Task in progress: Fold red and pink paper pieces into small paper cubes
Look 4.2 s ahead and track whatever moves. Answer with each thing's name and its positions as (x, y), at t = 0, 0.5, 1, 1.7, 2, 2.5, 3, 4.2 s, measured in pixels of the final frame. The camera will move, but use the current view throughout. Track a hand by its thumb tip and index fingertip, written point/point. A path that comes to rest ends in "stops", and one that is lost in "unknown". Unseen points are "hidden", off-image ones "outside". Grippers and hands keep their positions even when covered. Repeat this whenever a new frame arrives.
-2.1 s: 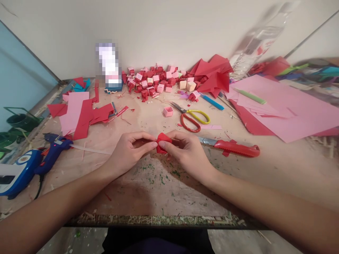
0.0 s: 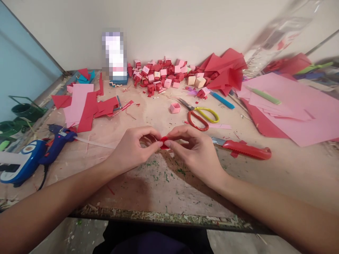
left hand: (163, 143)/(164, 142) (162, 142)/(164, 142) (160, 137)/(162, 140) (158, 137)/(160, 140) (158, 137)/(164, 138) (157, 137)/(161, 140) (156, 136)/(159, 144) (165, 145)/(165, 142)
right hand: (165, 140)/(167, 140) (165, 139)/(165, 140) (166, 136)/(164, 135) (165, 138)/(164, 137) (167, 135)/(166, 134) (163, 141)/(161, 139) (162, 143)/(161, 141) (170, 137)/(167, 130)

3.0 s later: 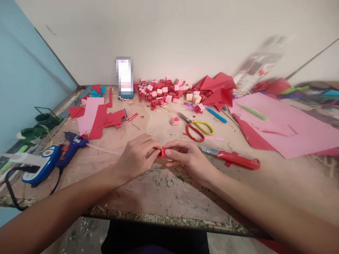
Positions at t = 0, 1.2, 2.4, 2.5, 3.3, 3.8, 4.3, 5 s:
small folded red paper cube: (163, 152) (166, 146) (163, 147) (163, 147) (165, 154) stops
left hand: (159, 146)/(161, 152) (166, 153)/(166, 150) (164, 152)/(165, 146) (163, 151)/(165, 146) (166, 157)/(169, 155) (166, 158)/(170, 155) stops
right hand: (163, 151)/(163, 149) (170, 147)/(167, 141) (165, 152)/(160, 142) (165, 151)/(159, 145) (167, 157)/(167, 166) (168, 156)/(170, 168) (168, 156)/(169, 165) (169, 159)/(172, 170)

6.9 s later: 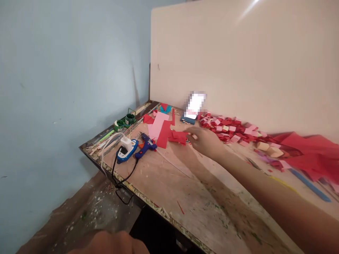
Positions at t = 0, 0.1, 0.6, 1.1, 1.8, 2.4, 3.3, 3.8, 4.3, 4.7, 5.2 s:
long red paper strip: (164, 134) (164, 134) (164, 134) (164, 134) (164, 134) (169, 129) (211, 164) (237, 237) (228, 232) (227, 231) (227, 237)
red utility knife: outside outside outside outside outside outside hidden hidden (284, 249) (281, 253) outside
notched red paper scrap: (149, 120) (149, 120) (147, 120) (154, 128) stops
right hand: (191, 135)/(185, 134) (175, 130)/(170, 127) (151, 120)/(145, 119) (187, 137)/(175, 136) (213, 161)/(203, 158) (184, 141)/(184, 136) (287, 195)/(267, 186) unknown

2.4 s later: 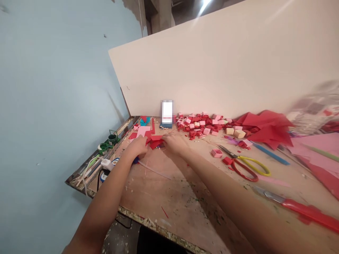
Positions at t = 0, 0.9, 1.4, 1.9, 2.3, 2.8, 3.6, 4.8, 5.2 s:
long red paper strip: (147, 138) (181, 160) (206, 218) (204, 217) (203, 216) (204, 222) (205, 232) (221, 222) (228, 189)
short red paper rectangle: hidden hidden hidden hidden hidden hidden (204, 186) (161, 164) (158, 160)
red utility knife: (304, 211) hidden hidden (238, 215) (236, 218) (294, 243) (321, 229) outside outside
left hand: (149, 147)/(147, 142) (179, 185)/(197, 175) (200, 209)/(198, 187) (207, 226)/(201, 182) (207, 227)/(201, 182) unknown
right hand: (161, 145)/(161, 141) (234, 167)/(223, 165) unknown

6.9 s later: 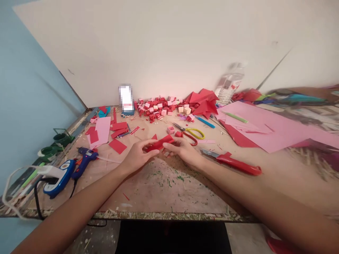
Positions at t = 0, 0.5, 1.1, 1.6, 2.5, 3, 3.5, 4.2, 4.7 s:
long red paper strip: (158, 145) (163, 150) (164, 146) (160, 148) (159, 148) (160, 147) (159, 147) (157, 146) (165, 142)
left hand: (159, 150)/(159, 143) (165, 153)/(164, 155) (158, 147)/(152, 159) (155, 145)/(150, 155) (156, 145)/(149, 157) (155, 146)/(149, 157) (153, 146)/(147, 156) (154, 148)/(151, 155) (165, 150)/(160, 144)
right hand: (161, 145)/(158, 145) (162, 146)/(164, 154) (164, 142)/(166, 151) (163, 146)/(163, 147) (164, 144)/(161, 147) (162, 146)/(161, 148) (162, 144)/(162, 151) (164, 141)/(164, 149) (160, 148)/(165, 157)

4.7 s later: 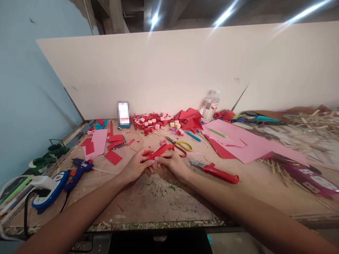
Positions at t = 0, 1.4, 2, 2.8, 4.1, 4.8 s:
left hand: (158, 160)/(154, 154) (147, 153)/(149, 150) (148, 151)/(148, 151) (150, 154)/(150, 157) (146, 153)/(146, 151) (144, 152)/(145, 148)
right hand: (153, 158)/(157, 166) (160, 153)/(156, 150) (162, 145)/(161, 152) (161, 149)/(162, 154) (161, 147)/(160, 152) (154, 157)/(154, 158)

